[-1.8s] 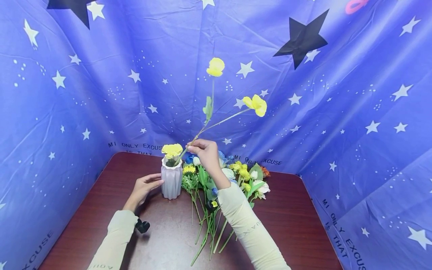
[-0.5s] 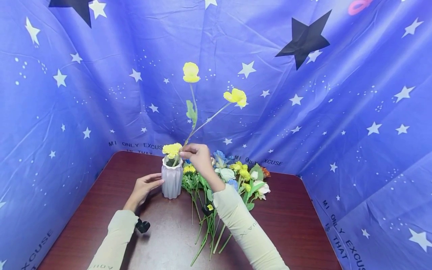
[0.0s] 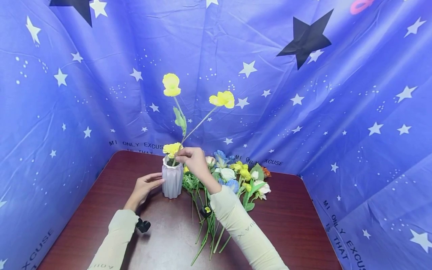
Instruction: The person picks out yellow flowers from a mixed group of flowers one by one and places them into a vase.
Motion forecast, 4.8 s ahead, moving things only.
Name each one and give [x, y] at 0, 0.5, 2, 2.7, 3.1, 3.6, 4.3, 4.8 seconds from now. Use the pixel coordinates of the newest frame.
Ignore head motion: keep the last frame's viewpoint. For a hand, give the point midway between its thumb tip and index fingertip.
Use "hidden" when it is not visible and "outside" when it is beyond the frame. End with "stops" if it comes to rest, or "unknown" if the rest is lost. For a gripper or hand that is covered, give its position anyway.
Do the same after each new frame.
branched yellow poppy stem: [184, 127] [179, 129] [165, 130] stops

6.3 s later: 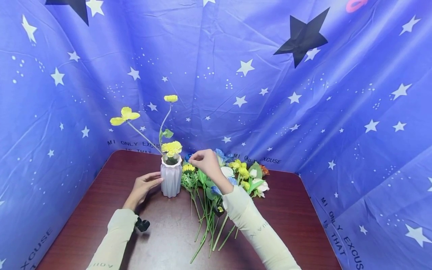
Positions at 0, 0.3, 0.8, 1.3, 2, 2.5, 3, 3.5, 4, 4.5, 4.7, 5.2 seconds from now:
right hand: [194, 161] [195, 169] [195, 178] [196, 187] [195, 195] [194, 195] [198, 194] [201, 190] [202, 192] [200, 193] [199, 193] [198, 188]

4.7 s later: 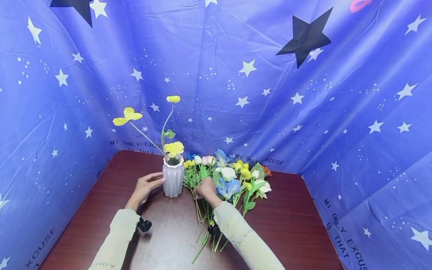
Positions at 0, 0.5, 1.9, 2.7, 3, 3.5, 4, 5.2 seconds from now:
yellow sunflower stem: [191, 176] [195, 172] [196, 164] [203, 143] [203, 135] [204, 127] [203, 127] [187, 139]
right hand: [201, 193] [200, 189] [202, 181] [207, 160] [204, 153] [201, 145] [198, 143] [186, 152]

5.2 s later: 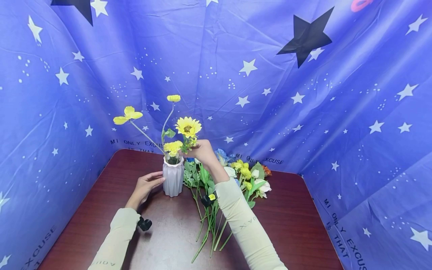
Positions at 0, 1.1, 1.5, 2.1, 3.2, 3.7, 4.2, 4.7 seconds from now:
yellow sunflower stem: [187, 139] [173, 147] [167, 147] [161, 149] [157, 155] [159, 149] [158, 148] [155, 149]
right hand: [186, 151] [182, 160] [178, 160] [177, 162] stops

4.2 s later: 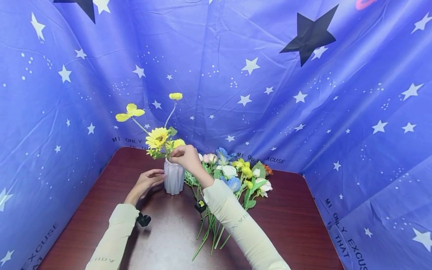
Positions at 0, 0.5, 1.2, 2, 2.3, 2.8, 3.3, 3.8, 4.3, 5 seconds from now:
yellow sunflower stem: [159, 146] [156, 148] [150, 151] stops
right hand: [174, 159] [175, 161] [175, 161] [175, 161] [175, 161] [179, 158] [193, 154] [211, 158] [229, 167] [245, 180]

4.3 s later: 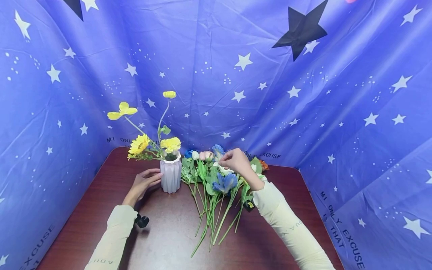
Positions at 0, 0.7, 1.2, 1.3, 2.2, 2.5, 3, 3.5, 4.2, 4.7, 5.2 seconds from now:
right hand: [225, 164] [241, 176] [249, 180] [248, 182] [242, 193] [240, 193] stops

